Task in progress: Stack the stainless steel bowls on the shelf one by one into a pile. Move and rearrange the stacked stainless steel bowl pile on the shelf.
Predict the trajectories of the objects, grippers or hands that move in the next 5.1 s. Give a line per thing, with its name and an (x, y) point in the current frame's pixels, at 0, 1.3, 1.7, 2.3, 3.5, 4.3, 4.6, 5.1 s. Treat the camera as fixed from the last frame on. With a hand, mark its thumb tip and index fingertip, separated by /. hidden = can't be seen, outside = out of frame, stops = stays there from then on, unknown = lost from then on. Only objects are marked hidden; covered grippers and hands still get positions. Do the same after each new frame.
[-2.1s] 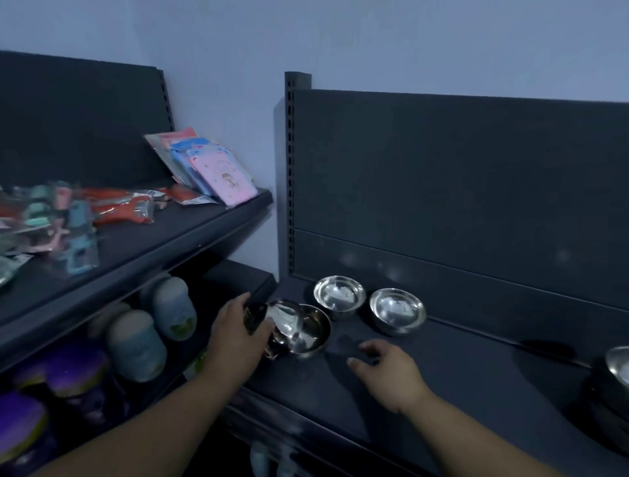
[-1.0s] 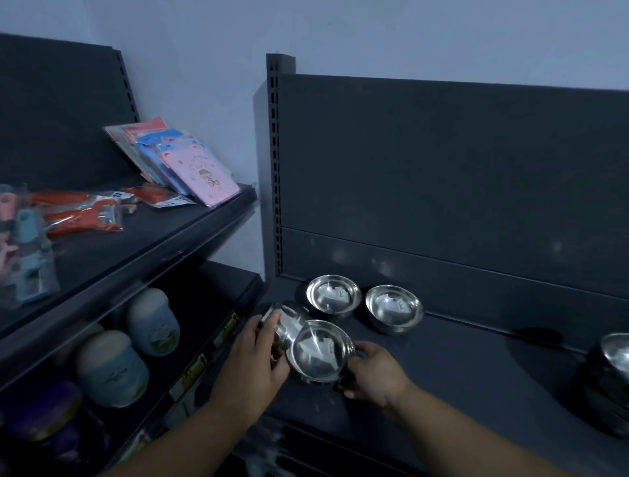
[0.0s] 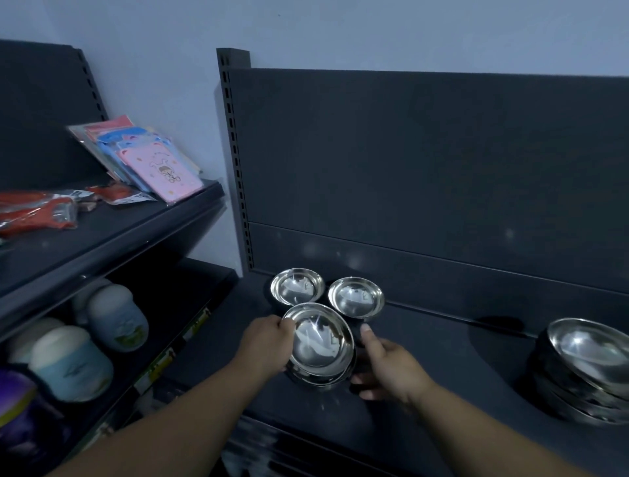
stainless steel bowl: (317, 340) (322, 363) (322, 363) (322, 363) (320, 367) (360, 367) (442, 451) outside
stainless steel bowl: (321, 377) (320, 379) (320, 379) (320, 379) (319, 376) (352, 373) (438, 467) hidden
stainless steel bowl: (297, 288) (298, 287) (290, 283) (315, 324) (319, 351) (357, 350) (450, 443) hidden
stainless steel bowl: (356, 299) (356, 297) (355, 296) (363, 279) (321, 324) (365, 319) (470, 402) hidden
left hand: (283, 320)/(290, 341) (280, 295)/(269, 302) (277, 297)/(282, 299) (286, 321)/(294, 327) (286, 308)/(290, 309) (342, 321)/(349, 293) (441, 393)/(440, 345) unknown
right hand: (359, 325)/(352, 340) (365, 307)/(367, 316) (365, 309)/(361, 314) (381, 287)/(371, 296) (354, 307)/(340, 320) (408, 320)/(388, 323) (532, 423)/(505, 404) unknown

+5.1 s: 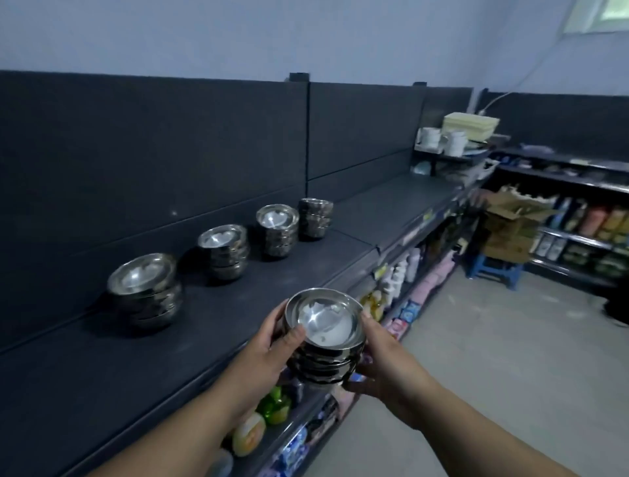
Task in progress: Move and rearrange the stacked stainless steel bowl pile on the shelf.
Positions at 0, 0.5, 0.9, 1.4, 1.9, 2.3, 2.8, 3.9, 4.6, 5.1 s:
stainless steel bowl: (323, 368) (473, 305) (461, 238) (471, 201) (477, 182) (445, 169) (424, 167) (430, 160) hidden hidden
stainless steel bowl: (323, 379) (483, 306) (465, 234) (475, 197) (483, 178) (450, 165) (430, 163) (432, 164) hidden hidden
stainless steel bowl: (324, 357) (491, 285) (469, 219) (478, 186) (484, 169) (449, 159) (427, 159) (428, 157) hidden hidden
stainless steel bowl: (325, 321) (483, 266) (468, 209) (474, 180) (475, 167) (442, 157) (417, 160) (411, 161) stops
left hand: (309, 324)/(298, 298) (480, 258)/(454, 244) (464, 197)/(452, 196) (473, 171)/(465, 172) (475, 161)/(466, 161) (439, 154)/(431, 153) (420, 156)/(407, 158) (430, 186)/(413, 184) (483, 282)/(470, 289) (368, 306)/(343, 317)
right hand: (359, 308)/(344, 312) (512, 262)/(491, 268) (488, 207)/(475, 216) (489, 179)/(478, 187) (485, 164)/(476, 170) (450, 154)/(443, 160) (423, 157)/(416, 163) (429, 186)/(422, 185) (460, 256)/(435, 256) (349, 273)/(322, 271)

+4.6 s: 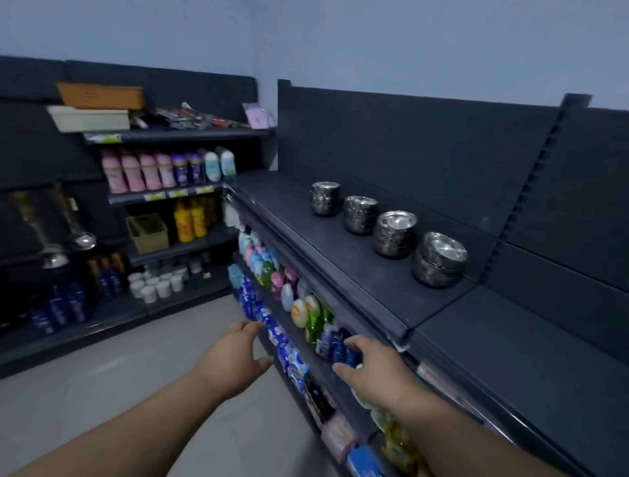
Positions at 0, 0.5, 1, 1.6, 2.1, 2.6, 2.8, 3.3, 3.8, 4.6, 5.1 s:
stack of stainless steel bowls: (325, 198) (325, 198) (325, 198) (323, 192) (316, 186) (309, 189) (317, 209) (343, 386) outside outside outside
left hand: (275, 354)/(266, 320) (274, 243)/(264, 224) (291, 208)/(286, 196) (314, 183)/(319, 187) (312, 180)/(319, 184) (303, 181)/(326, 187) (312, 200)/(338, 206) (326, 351)/(396, 382) outside outside outside
right hand: (333, 361)/(344, 338) (310, 242)/(318, 234) (311, 209)/(326, 203) (318, 193)/(342, 195) (311, 186)/(332, 194) (302, 190)/(332, 203) (311, 213)/(341, 227) (337, 401)/(386, 454) outside outside outside

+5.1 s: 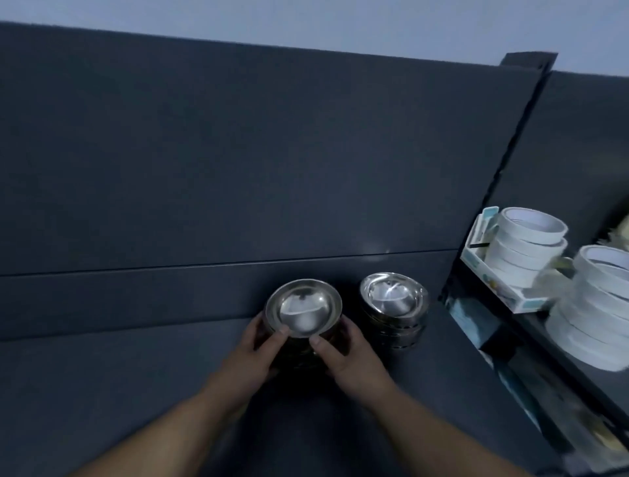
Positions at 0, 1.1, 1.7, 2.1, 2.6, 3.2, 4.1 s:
left hand: (286, 327)/(275, 307) outside unknown
right hand: (305, 341)/(327, 312) outside unknown

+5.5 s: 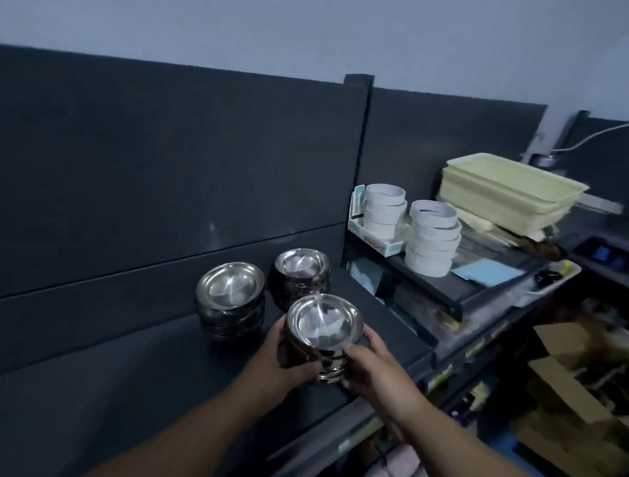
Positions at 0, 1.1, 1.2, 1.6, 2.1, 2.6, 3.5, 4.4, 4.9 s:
stack of stainless steel bowls: (323, 336) (323, 322) stops
stack of stainless steel bowls: outside outside outside outside outside hidden hidden hidden (198, 452)
left hand: (322, 368)/(298, 315) outside unknown
right hand: (342, 341)/(348, 319) outside outside unknown

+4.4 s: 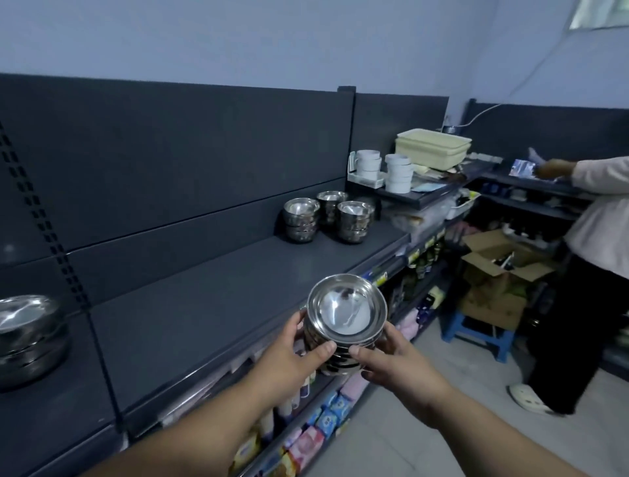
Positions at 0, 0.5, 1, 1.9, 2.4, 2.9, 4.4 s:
stack of stainless steel bowls: (344, 323) (341, 232) (331, 229) (325, 231) stops
stack of stainless steel bowls: (27, 338) (27, 338) (27, 338) (27, 338) (27, 338) (27, 338) (184, 299)
left hand: (341, 346)/(317, 306) (338, 237)/(319, 225) (334, 241)/(311, 232) (271, 300)/(241, 290) outside outside (177, 318)/(149, 284)
right hand: (351, 356)/(357, 317) (343, 242)/(349, 231) (338, 242)/(333, 229) (308, 278)/(308, 273) (129, 394)/(134, 371) (47, 347)/(73, 334) (186, 304)/(203, 288)

